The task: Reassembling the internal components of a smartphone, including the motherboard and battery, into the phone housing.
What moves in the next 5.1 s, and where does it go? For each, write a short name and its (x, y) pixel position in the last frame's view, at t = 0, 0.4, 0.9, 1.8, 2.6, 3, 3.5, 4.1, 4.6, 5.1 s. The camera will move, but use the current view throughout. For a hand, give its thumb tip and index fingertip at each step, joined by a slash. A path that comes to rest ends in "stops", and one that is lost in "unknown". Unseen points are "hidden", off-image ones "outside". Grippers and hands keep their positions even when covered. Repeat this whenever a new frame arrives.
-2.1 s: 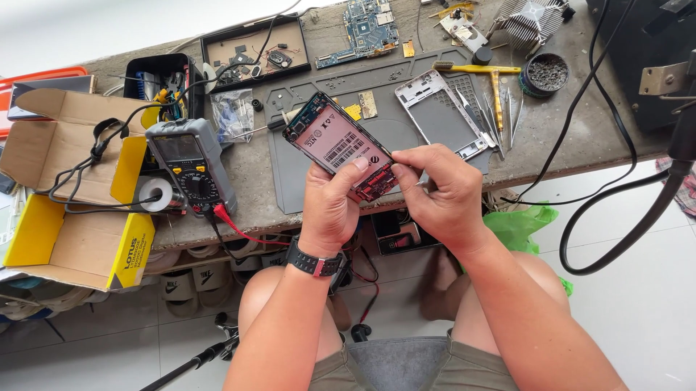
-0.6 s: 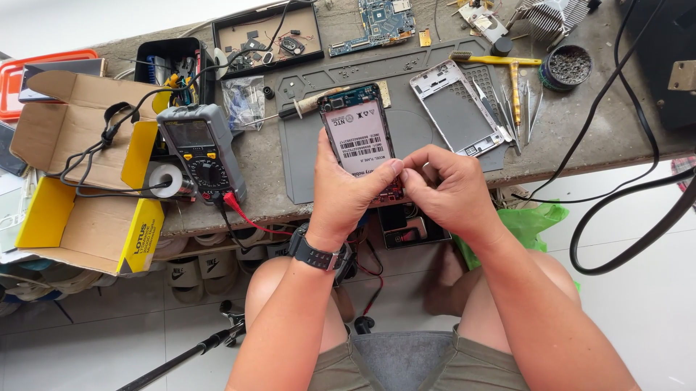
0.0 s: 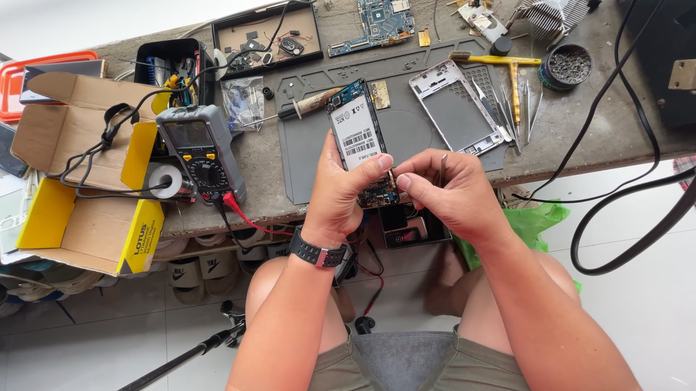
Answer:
opened smartphone with white battery: (360, 143) (359, 145) (359, 145) (357, 143) (352, 136) (364, 132) (395, 125) (415, 127) (391, 130) (355, 137)
metal tweezers: (442, 171) (433, 174) (426, 169) (419, 174) (427, 160) (442, 166) (469, 163) (484, 171) (456, 176) (421, 175)
left hand: (386, 159)/(358, 129) (388, 161)/(346, 122) (394, 165)/(334, 108) (374, 157)/(343, 116) (369, 150)/(339, 117) (382, 144)/(342, 114) (410, 145)/(369, 113) (428, 142)/(390, 107) (401, 145)/(371, 117) (368, 148)/(337, 123)
right hand: (401, 181)/(397, 174) (402, 183)/(399, 177) (407, 180)/(403, 174) (405, 170)/(400, 169) (413, 163)/(405, 155) (413, 172)/(417, 148) (440, 173)/(446, 149) (466, 172)/(472, 153) (445, 175)/(448, 162) (408, 173)/(408, 160)

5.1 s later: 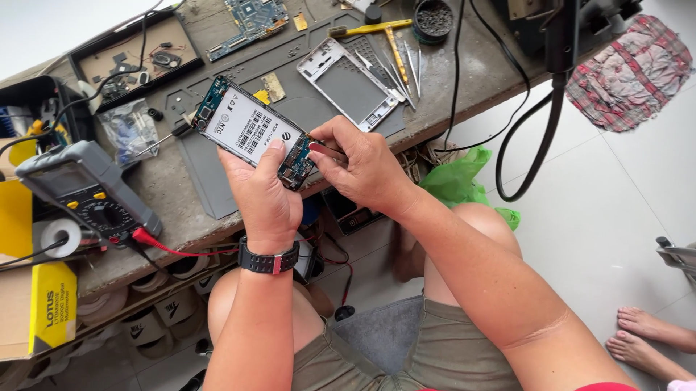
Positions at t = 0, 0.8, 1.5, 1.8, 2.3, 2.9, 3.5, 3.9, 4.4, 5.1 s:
opened smartphone with white battery: (254, 133) (250, 134) (260, 113) (258, 111) (235, 107) (262, 130) (275, 156) (273, 154) (264, 139) (218, 147)
metal tweezers: (327, 152) (327, 144) (339, 132) (336, 124) (317, 110) (324, 103) (331, 118) (331, 108) (335, 86) (316, 108)
left hand: (275, 140)/(235, 123) (275, 146)/(229, 125) (302, 152)/(253, 116) (287, 147)/(254, 116) (264, 145)/(235, 118) (186, 143)/(134, 123) (298, 185)/(267, 116) (297, 182)/(260, 114) (292, 163)/(223, 105) (207, 138)/(204, 130)
right hand: (315, 154)/(311, 141) (311, 151)/(305, 132) (320, 139)/(320, 118) (318, 131)/(318, 110) (299, 125)/(299, 96) (313, 121)/(307, 96) (323, 134)/(306, 116) (320, 121)/(310, 107) (338, 91)/(324, 87) (329, 113)/(314, 95)

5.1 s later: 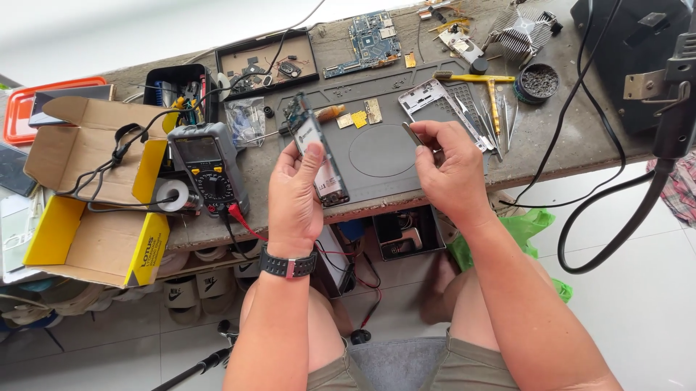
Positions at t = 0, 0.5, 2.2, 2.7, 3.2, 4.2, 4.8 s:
opened smartphone with white battery: (316, 152) (307, 153) (357, 146) (296, 146) (289, 151) (351, 151) (346, 162)
white phone housing frame: (443, 119) (443, 119) (443, 119) (443, 119) (443, 119) (447, 93) (422, 104)
metal tweezers: (419, 139) (431, 145) (293, 168) stops
left hand: (314, 143)/(308, 135) (307, 147)/(297, 137) (360, 156)/(350, 132) (284, 148)/(288, 120) (248, 149)/(284, 119) (315, 143)/(353, 124) (357, 168)/(366, 129)
right hand: (422, 145)/(414, 127) (449, 127)/(451, 121) unknown

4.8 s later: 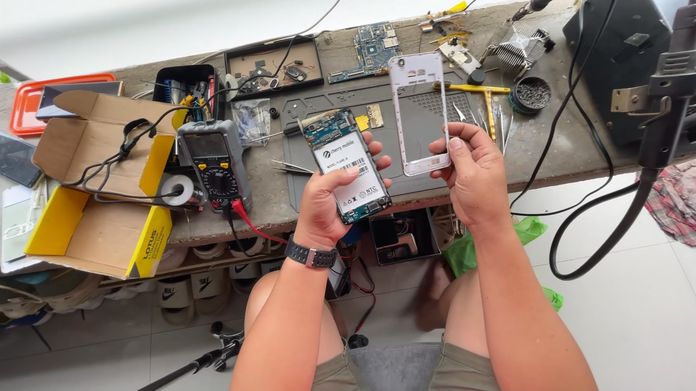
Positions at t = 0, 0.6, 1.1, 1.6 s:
opened smartphone with white battery: (347, 166) (340, 165) (357, 168) (366, 175)
white phone housing frame: (421, 114) (389, 131) (398, 137) (409, 142)
left hand: (357, 173)/(367, 136) (356, 175)/(358, 134) (372, 178)/(375, 142) (382, 184)/(388, 147)
right hand: (455, 139)/(450, 129) (429, 145)/(423, 136) (414, 163)/(420, 134) (398, 193)/(409, 134)

